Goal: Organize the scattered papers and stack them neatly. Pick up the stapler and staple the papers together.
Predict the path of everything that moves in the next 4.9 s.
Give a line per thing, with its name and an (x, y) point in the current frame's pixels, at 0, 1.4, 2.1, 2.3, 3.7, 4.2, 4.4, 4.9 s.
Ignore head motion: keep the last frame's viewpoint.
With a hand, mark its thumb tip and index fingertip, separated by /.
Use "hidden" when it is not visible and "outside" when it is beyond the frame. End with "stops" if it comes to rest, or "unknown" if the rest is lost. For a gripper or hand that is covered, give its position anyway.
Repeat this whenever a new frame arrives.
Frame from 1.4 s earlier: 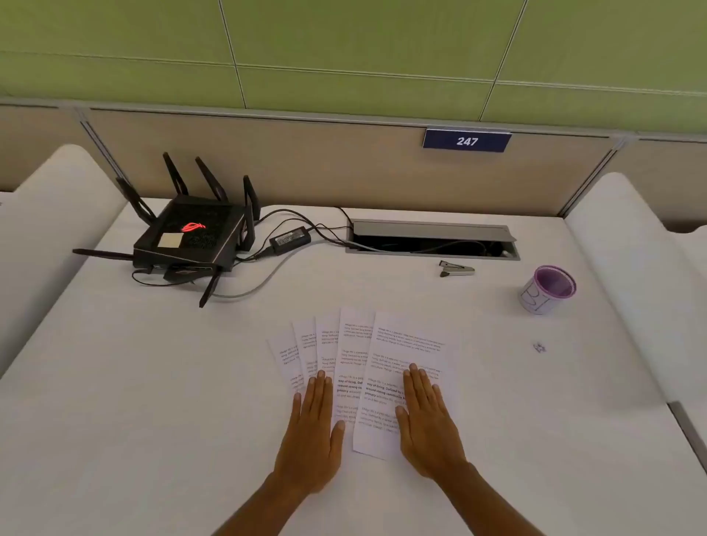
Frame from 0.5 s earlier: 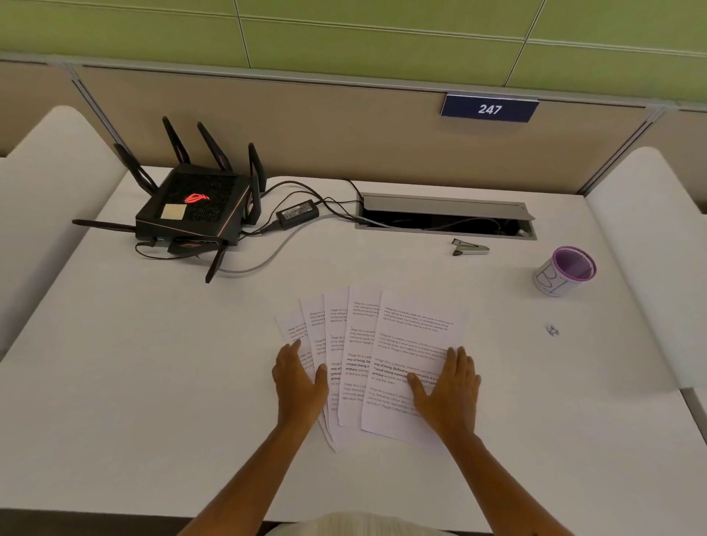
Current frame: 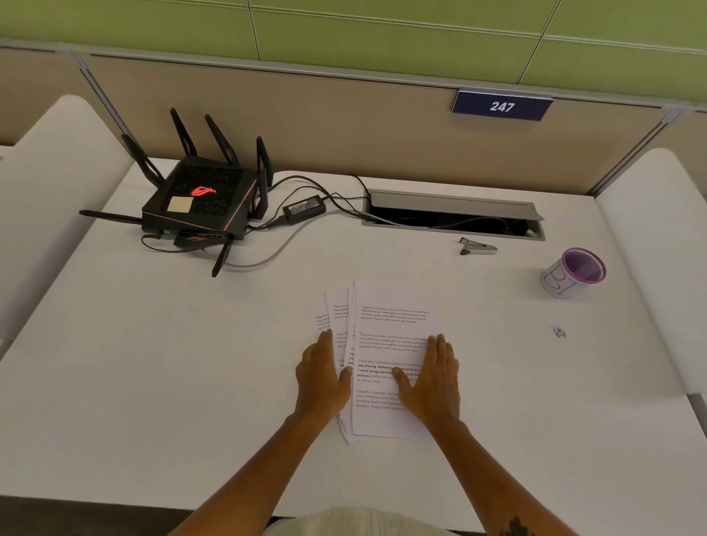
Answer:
printed paper sheets: (381, 359) (373, 364) (380, 351) (378, 357) (388, 331) (360, 331) (379, 341) (397, 345)
left hand: (353, 365)/(333, 332) (342, 351)/(334, 334) (350, 340)/(339, 319) (351, 345)/(337, 327) (354, 344)/(353, 339) (354, 358)/(345, 341) (325, 351)/(321, 336) (343, 346)/(334, 336)
right hand: (395, 368)/(436, 338) (381, 369)/(418, 333) (407, 349)/(414, 334) (412, 355)/(417, 337) (426, 356)/(426, 345) (419, 378)/(421, 362) (437, 369)/(438, 354) (468, 353)/(464, 345)

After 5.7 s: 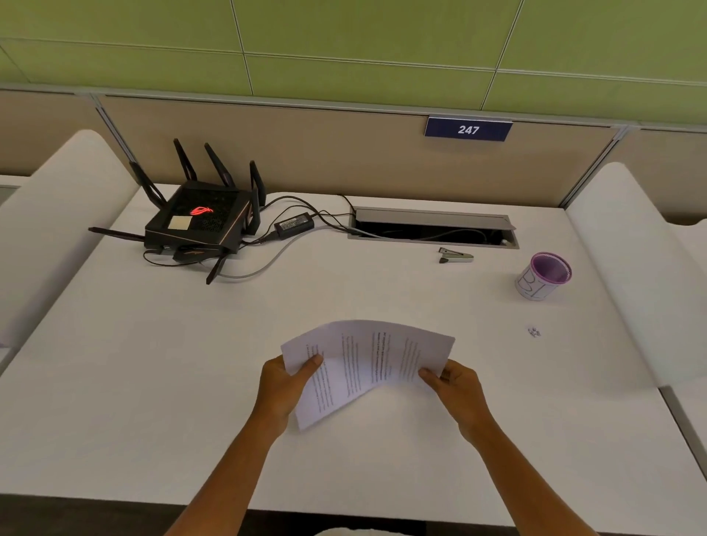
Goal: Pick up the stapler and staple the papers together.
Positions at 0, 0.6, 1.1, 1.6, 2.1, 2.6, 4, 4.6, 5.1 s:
printed paper sheets: (366, 358) (367, 364) (369, 353) (372, 345) (352, 333) (325, 340) (355, 362) (374, 383) (368, 378)
left hand: (318, 357)/(313, 355) (333, 386)/(325, 377) (336, 355)/(330, 343) (348, 346)/(340, 332) (328, 334)/(325, 333) (307, 353)/(299, 338) (300, 376)/(296, 363) (338, 345)/(346, 342) (342, 321)/(345, 338)
right hand: (422, 371)/(422, 358) (393, 372)/(398, 354) (397, 350)/(397, 336) (393, 353)/(393, 345) (390, 362)/(390, 347) (386, 366)/(389, 352) (415, 333)/(412, 324) (380, 318)/(376, 319) (372, 318)/(371, 319)

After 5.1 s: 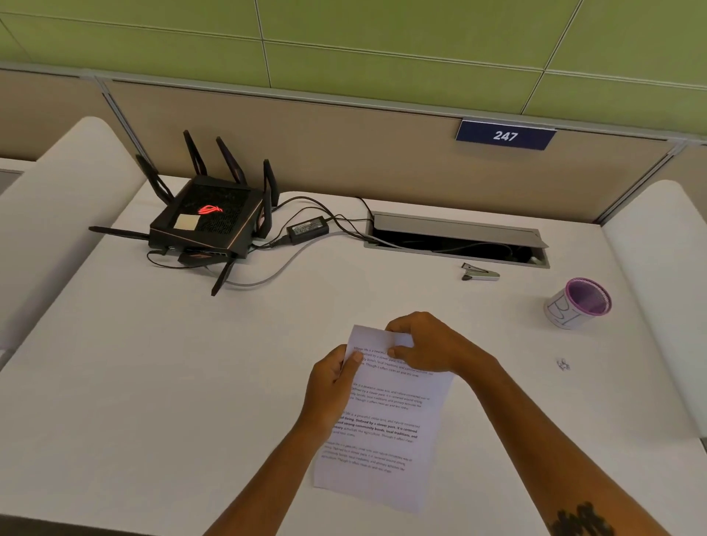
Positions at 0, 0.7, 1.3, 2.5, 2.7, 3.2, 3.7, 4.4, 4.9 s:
printed paper sheets: (382, 418) (374, 397) (374, 401) (360, 451) (359, 455) (356, 457) (357, 458) (358, 464) (351, 472)
small metal stapler: (478, 273) (478, 273) (466, 275) (372, 346) (372, 350) (367, 353) (365, 357) (363, 362) (360, 367)
left hand: (356, 351)/(359, 370) (353, 342)/(361, 345) (351, 343)/(361, 346) (351, 372)/(355, 379) (348, 373)/(352, 379) (344, 377)/(348, 383) (346, 377)/(350, 380) (347, 380)/(352, 382) (363, 387)/(352, 354)
right hand: (389, 349)/(388, 349) (467, 290)/(480, 260) (459, 281)/(463, 267) (365, 360)/(356, 339) (362, 366)/(353, 343) (358, 371)/(348, 345) (358, 376)/(348, 351) (360, 380)/(348, 362) (361, 374)/(350, 365)

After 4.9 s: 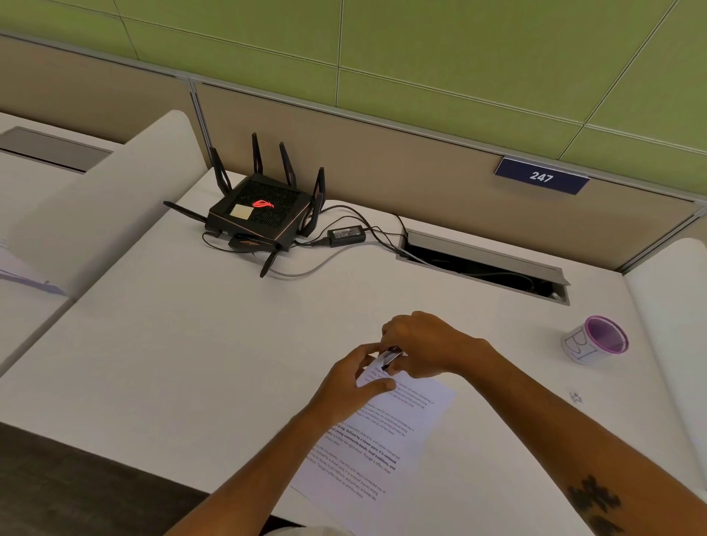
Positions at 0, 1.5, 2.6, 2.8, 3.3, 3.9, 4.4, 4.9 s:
printed paper sheets: (371, 450) (380, 420) (398, 373) (399, 374) (397, 416) (366, 383) (357, 338) (364, 301)
small metal stapler: (390, 357) (412, 369) (451, 377) (445, 375) (429, 386) (436, 408) (414, 360) (413, 320)
left hand: (392, 375)/(383, 346) (367, 343)/(371, 334) (411, 389)/(387, 340) (425, 401)/(388, 330) (394, 391)/(390, 347) (343, 352)/(348, 334) (331, 332)/(325, 304) (344, 297)/(338, 271)
right hand: (391, 363)/(382, 354) (393, 368)/(395, 359) (423, 361)/(418, 361) (421, 358)/(417, 348) (404, 369)/(397, 358) (411, 398)/(413, 395) (391, 357)/(394, 359) (395, 323)/(398, 321)

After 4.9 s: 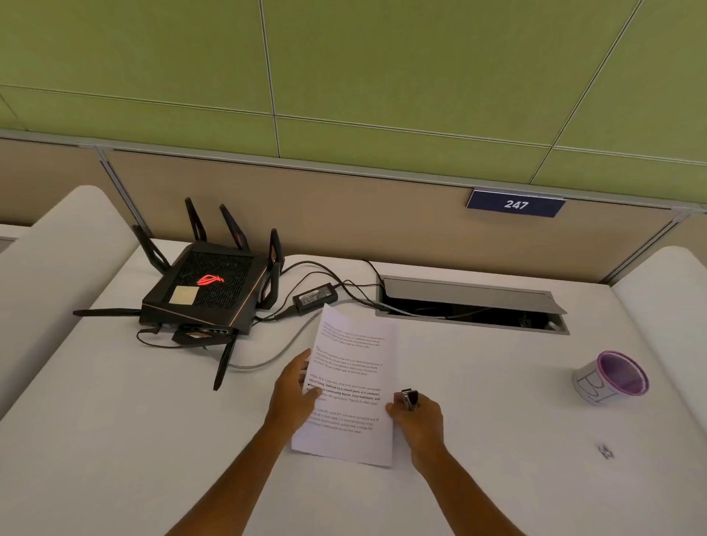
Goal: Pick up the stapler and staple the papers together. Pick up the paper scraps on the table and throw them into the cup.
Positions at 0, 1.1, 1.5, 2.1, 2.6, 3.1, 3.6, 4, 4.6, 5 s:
small metal stapler: (410, 399) (407, 395) (432, 371) (447, 335) (444, 333) (453, 335) stops
left hand: (323, 386)/(311, 352) (343, 400)/(318, 364) (342, 403)/(318, 366) (342, 403)/(316, 370) (341, 403)/(316, 371) (349, 399)/(315, 364) (383, 457)/(350, 405) (453, 524)/(417, 455) (530, 521)/(492, 457) (518, 495)/(486, 444)
right hand: (390, 406)/(393, 402) (400, 398)/(401, 387) (428, 379)/(431, 361) (455, 345)/(447, 325) (453, 346)/(447, 322) (443, 371)/(458, 342) (467, 440)/(481, 403) (536, 494)/(552, 453) (631, 514)/(646, 483) (615, 485)/(645, 458)

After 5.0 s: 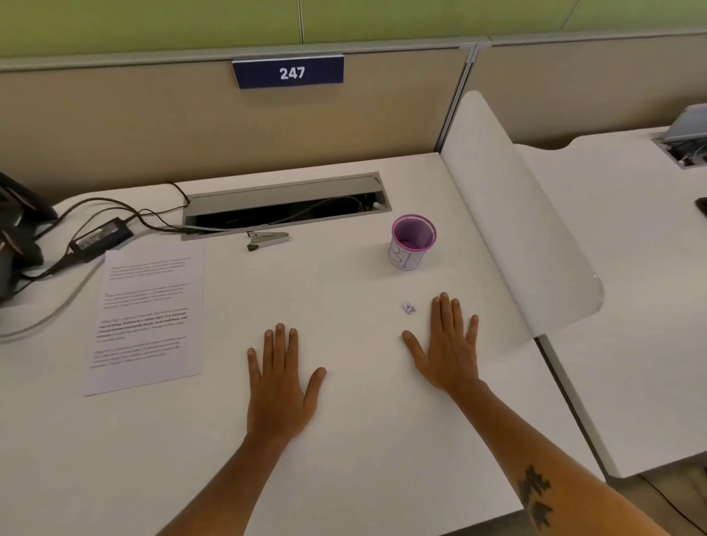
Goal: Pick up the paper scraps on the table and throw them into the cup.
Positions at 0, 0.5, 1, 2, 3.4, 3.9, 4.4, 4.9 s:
small paper scraps: (409, 308) (409, 308) (405, 306) (436, 286) (408, 243) stops
right hand: (408, 333)/(440, 303) (402, 320)/(411, 288) (415, 319)/(404, 306) (435, 286)/(434, 279) (431, 232)/(427, 227) (403, 325)/(408, 291) (395, 335)/(422, 300) (399, 328)/(410, 299)

